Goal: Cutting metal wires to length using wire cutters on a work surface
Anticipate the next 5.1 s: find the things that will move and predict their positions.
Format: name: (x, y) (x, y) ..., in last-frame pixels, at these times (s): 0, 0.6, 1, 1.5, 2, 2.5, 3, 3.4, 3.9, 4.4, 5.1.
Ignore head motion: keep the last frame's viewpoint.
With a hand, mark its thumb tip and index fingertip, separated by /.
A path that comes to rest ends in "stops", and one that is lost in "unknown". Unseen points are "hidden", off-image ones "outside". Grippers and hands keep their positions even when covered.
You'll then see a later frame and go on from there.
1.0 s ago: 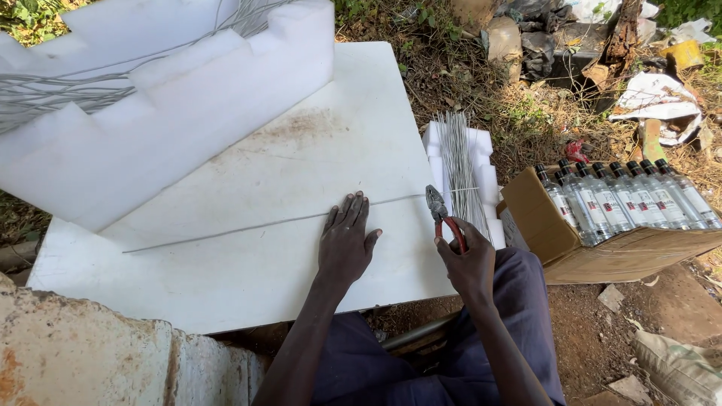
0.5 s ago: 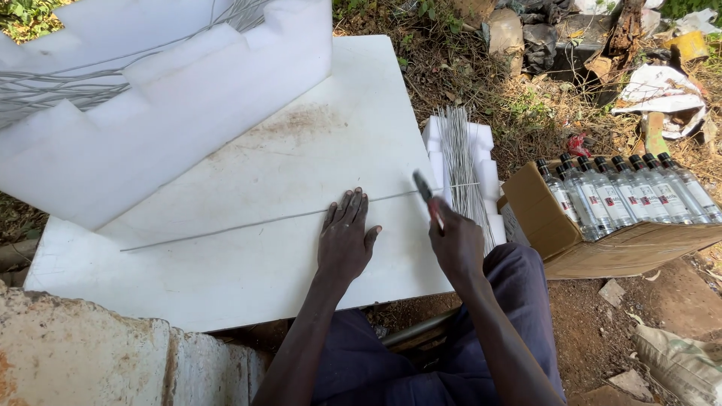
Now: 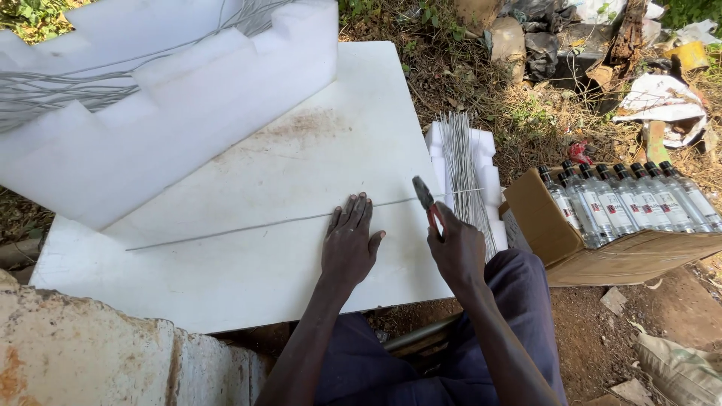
red-handled pliers: (430, 206) (430, 211) (430, 213) (442, 238) (445, 237) (464, 205) (462, 199) (467, 224) (454, 229) (434, 226) (462, 226)
long gray metal wire: (305, 219) (308, 218) (308, 218) (306, 219) (306, 226) (305, 226) (305, 227) (294, 231) (290, 235) (288, 237) (273, 236)
left hand: (384, 231)/(369, 202) (384, 232)/(371, 204) (385, 232)/(371, 205) (388, 231)/(372, 202) (389, 235)/(371, 205) (389, 237)/(370, 205) (390, 235)/(370, 204) (378, 240)/(359, 208) (365, 252)/(348, 222) (364, 254)/(348, 225) (384, 243)/(369, 212)
right hand: (431, 230)/(436, 206) (433, 233)/(433, 209) (431, 237)/(434, 211) (438, 257)/(450, 235) (441, 258)/(456, 236) (460, 230)/(474, 204) (461, 225)/(467, 198) (465, 247)/(477, 224) (451, 254)/(465, 232) (439, 249)/(442, 224) (459, 247)/(472, 223)

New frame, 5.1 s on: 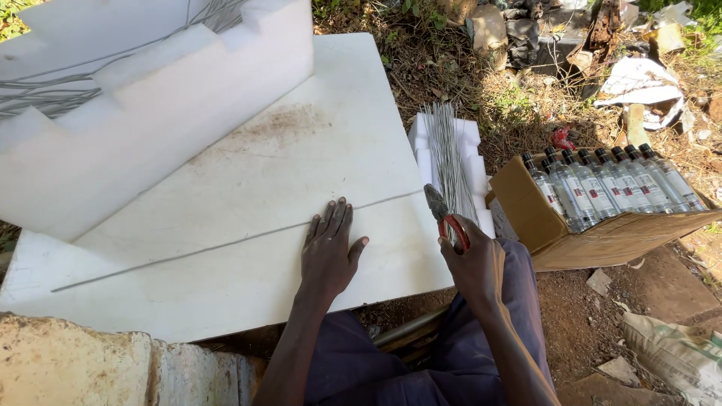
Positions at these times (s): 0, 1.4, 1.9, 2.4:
red-handled pliers: (443, 217) (422, 197) (420, 204) (419, 198)
right hand: (442, 238)/(453, 213) (425, 222)/(429, 196) (422, 227)/(426, 204) (423, 221)/(425, 192)

